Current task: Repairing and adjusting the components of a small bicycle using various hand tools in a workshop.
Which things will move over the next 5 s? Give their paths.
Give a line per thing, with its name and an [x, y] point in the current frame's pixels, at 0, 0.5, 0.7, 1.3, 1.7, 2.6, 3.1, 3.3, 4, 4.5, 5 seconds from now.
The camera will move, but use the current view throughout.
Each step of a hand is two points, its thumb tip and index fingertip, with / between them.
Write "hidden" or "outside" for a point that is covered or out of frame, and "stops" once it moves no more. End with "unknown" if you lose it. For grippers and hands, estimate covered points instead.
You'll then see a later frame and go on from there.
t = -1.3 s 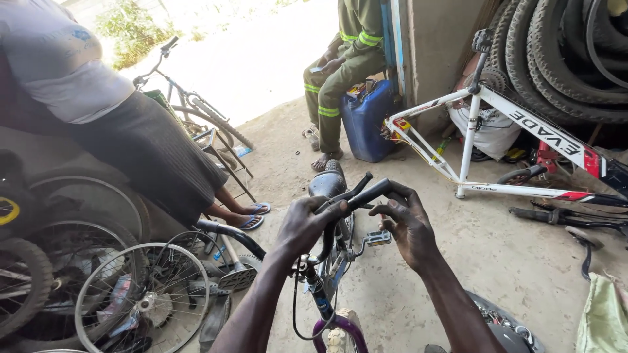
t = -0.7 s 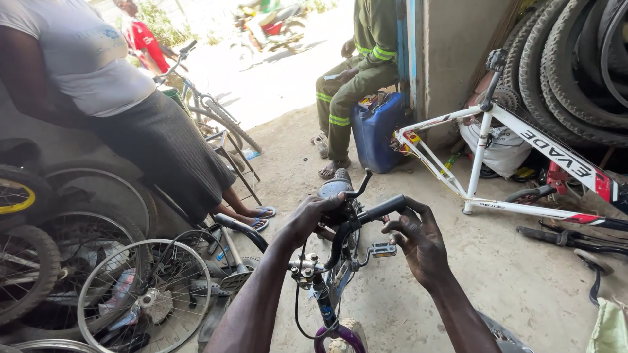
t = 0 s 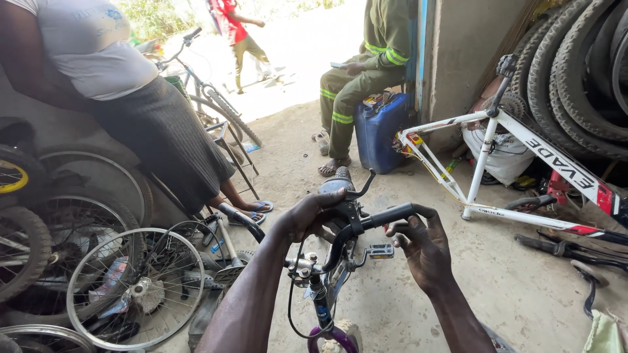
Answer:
small purple bicycle with black handlebar: [330, 270] [324, 270] [321, 270] [330, 271] [325, 272] [323, 277] [324, 274] [320, 272] [323, 282] [336, 284] [354, 275]
black brake lever: [352, 199] [350, 203] [350, 204] [349, 201] [344, 207] [343, 211] [344, 212] [341, 210] [341, 210] [349, 220] [352, 227]
left hand: [341, 190]/[348, 209] [343, 192]/[347, 215] [344, 193]/[346, 214] [339, 205]/[338, 215] [341, 217]/[339, 228] [339, 220]/[334, 221] [328, 248]/[318, 223] [302, 267]/[301, 251] [331, 268]/[295, 231] [364, 262]/[345, 227] [355, 244]/[333, 230]
right hand: [412, 221]/[412, 209] [400, 219]/[387, 209] [399, 220]/[387, 209] [413, 195]/[403, 205] [407, 195]/[411, 220] [406, 200]/[410, 225] [412, 203]/[405, 223] [418, 205]/[398, 213] [382, 232]/[369, 221] [387, 239]/[387, 229] [385, 232]/[390, 227]

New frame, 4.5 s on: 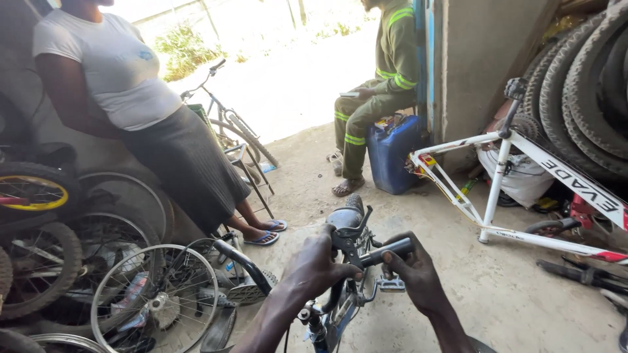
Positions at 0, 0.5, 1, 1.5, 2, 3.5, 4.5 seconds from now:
small purple bicycle with black handlebar: [336, 299] [353, 291] [343, 297] [332, 286] [323, 282] [315, 280] [320, 291]
black brake lever: [349, 238] [354, 245] [350, 258] [332, 299] [330, 287] [334, 294] [332, 300]
left hand: [361, 278]/[344, 245] [355, 261]/[334, 248] [358, 279]/[343, 265] [323, 292]/[318, 284] [322, 279]/[318, 275] [312, 293]/[313, 286] [321, 304]/[330, 261]
right hand: [385, 257]/[385, 247] [381, 250]/[387, 245] [427, 224]/[417, 252] [383, 242]/[377, 273] [380, 244]/[380, 279] [375, 258]/[375, 294] [384, 245]/[385, 280]

